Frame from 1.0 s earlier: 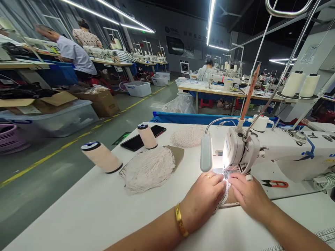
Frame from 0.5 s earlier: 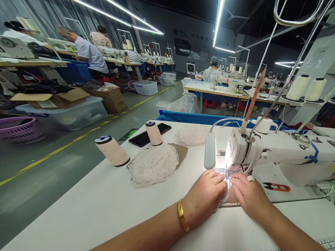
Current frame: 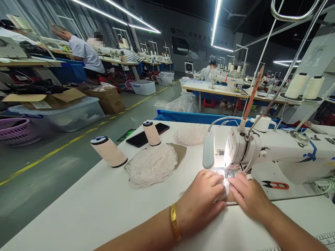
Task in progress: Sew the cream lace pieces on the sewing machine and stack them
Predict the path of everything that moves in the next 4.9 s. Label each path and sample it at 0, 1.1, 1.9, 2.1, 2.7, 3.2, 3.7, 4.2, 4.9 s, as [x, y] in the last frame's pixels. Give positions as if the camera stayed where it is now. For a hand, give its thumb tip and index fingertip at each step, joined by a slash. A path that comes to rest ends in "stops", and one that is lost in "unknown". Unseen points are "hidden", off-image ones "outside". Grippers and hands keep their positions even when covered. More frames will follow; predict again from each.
cream lace piece: [224, 188] [223, 180] [224, 179] [221, 176] [224, 182] [222, 181] [219, 175] [220, 175] [221, 166]
left hand: [221, 199]/[221, 200] [223, 183]/[222, 187] [223, 179]/[222, 186] [211, 171]/[218, 173] [221, 185]/[220, 190] [221, 197]/[226, 205] [221, 190]/[227, 195] [219, 191]/[227, 196] [220, 179]/[224, 185]
right hand: [235, 186]/[228, 186] [232, 179]/[231, 186] [232, 179]/[233, 188] [232, 178]/[233, 188] [232, 184]/[235, 194] [234, 192]/[231, 197] [236, 186]/[229, 188] [237, 188]/[228, 189] [235, 183]/[229, 183]

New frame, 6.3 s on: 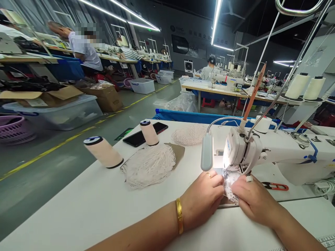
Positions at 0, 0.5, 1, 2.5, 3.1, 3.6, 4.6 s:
cream lace piece: [231, 187] [231, 186] [230, 184] [231, 175] [231, 179] [230, 179] [227, 173]
left hand: [222, 190]/[218, 201] [222, 192]/[227, 197] [221, 188]/[225, 192] [221, 180]/[221, 188] [222, 191]/[226, 195] [222, 189]/[226, 193] [221, 182]/[223, 187]
right hand: [241, 195]/[236, 201] [238, 194]/[230, 198] [239, 190]/[229, 191] [233, 187]/[230, 193] [234, 190]/[229, 195] [235, 189]/[233, 195] [238, 188]/[226, 186]

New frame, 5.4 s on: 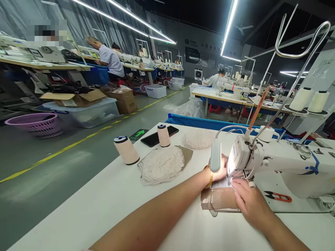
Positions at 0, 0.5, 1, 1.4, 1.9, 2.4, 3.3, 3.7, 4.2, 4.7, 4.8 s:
cream lace piece: [228, 167] [216, 152] [206, 139] [199, 138] stops
cream lace piece: [162, 165] [162, 165] [162, 167] [163, 170] [162, 169] [216, 234] [231, 221] [232, 221] [229, 224] [231, 220] [231, 221]
right hand: [240, 192]/[230, 185] [237, 192]/[229, 192] [238, 194]/[229, 189] [237, 196]/[230, 193] [237, 195]/[232, 197] [230, 227]/[222, 204] [231, 204]/[232, 204] [234, 202]/[235, 208] [233, 205]/[234, 212] [235, 200]/[239, 207] [234, 198]/[238, 204]

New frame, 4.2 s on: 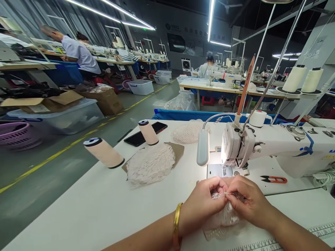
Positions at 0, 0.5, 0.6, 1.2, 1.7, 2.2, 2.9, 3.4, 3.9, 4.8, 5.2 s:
cream lace piece: [223, 215] [226, 211] [226, 211] [228, 210] [227, 207] [228, 200] [229, 198] [224, 195] [225, 177] [225, 179] [227, 180]
left hand: [229, 198]/[226, 197] [230, 192]/[222, 197] [227, 189]/[218, 197] [223, 188]/[223, 195] [221, 187]/[225, 190] [222, 188]/[225, 188] [222, 187]/[224, 188] [218, 219]/[223, 197] [216, 182]/[221, 181] [231, 187]/[223, 196] [223, 189]/[219, 198]
right hand: [228, 194]/[230, 201] [230, 189]/[235, 195] [230, 187]/[233, 192] [230, 182]/[229, 188] [235, 183]/[225, 183] [238, 181]/[226, 180] [239, 180]/[226, 177] [227, 215]/[226, 195] [235, 177]/[230, 178] [233, 180]/[232, 188] [233, 184]/[235, 193]

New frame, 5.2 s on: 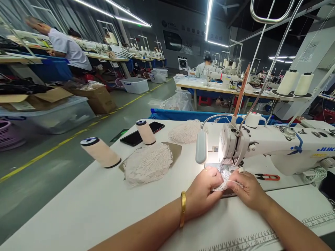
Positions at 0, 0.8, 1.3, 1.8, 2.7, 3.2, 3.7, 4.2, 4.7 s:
cream lace piece: [224, 179] [222, 178] [222, 174] [222, 173] [220, 173] [219, 169] [219, 167] [216, 162] [215, 161]
left hand: [220, 188]/[215, 196] [219, 189]/[223, 198] [217, 183]/[220, 189] [224, 174]/[213, 188] [217, 186]/[221, 193] [215, 184]/[221, 188] [214, 181]/[220, 185] [215, 177]/[219, 182] [214, 179]/[212, 169]
right hand: [229, 183]/[231, 191] [227, 190]/[234, 198] [228, 184]/[230, 187] [230, 176]/[225, 179] [232, 187]/[224, 192] [234, 185]/[224, 187] [237, 183]/[226, 185] [236, 181]/[224, 177] [236, 180]/[223, 176]

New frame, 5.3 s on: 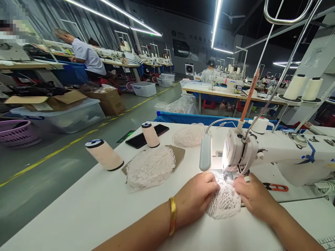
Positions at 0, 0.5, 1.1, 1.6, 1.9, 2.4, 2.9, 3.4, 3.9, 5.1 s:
cream lace piece: [224, 199] [226, 199] [226, 191] [224, 184] [224, 182] [223, 174] [219, 166] [219, 165] [207, 206] [220, 225]
left hand: [214, 188]/[216, 197] [222, 197]/[225, 199] [221, 190]/[223, 192] [223, 205]/[223, 214] [223, 201]/[225, 209] [219, 188]/[225, 195] [219, 183]/[223, 184] [217, 186]/[218, 173] [203, 184]/[202, 183] [216, 194]/[225, 197]
right hand: [243, 189]/[238, 198] [238, 195]/[232, 202] [241, 191]/[229, 194] [239, 202]/[229, 209] [238, 199]/[229, 203] [240, 191]/[228, 193] [240, 186]/[226, 178] [240, 188]/[225, 184] [226, 213]/[211, 213] [230, 198]/[228, 202]

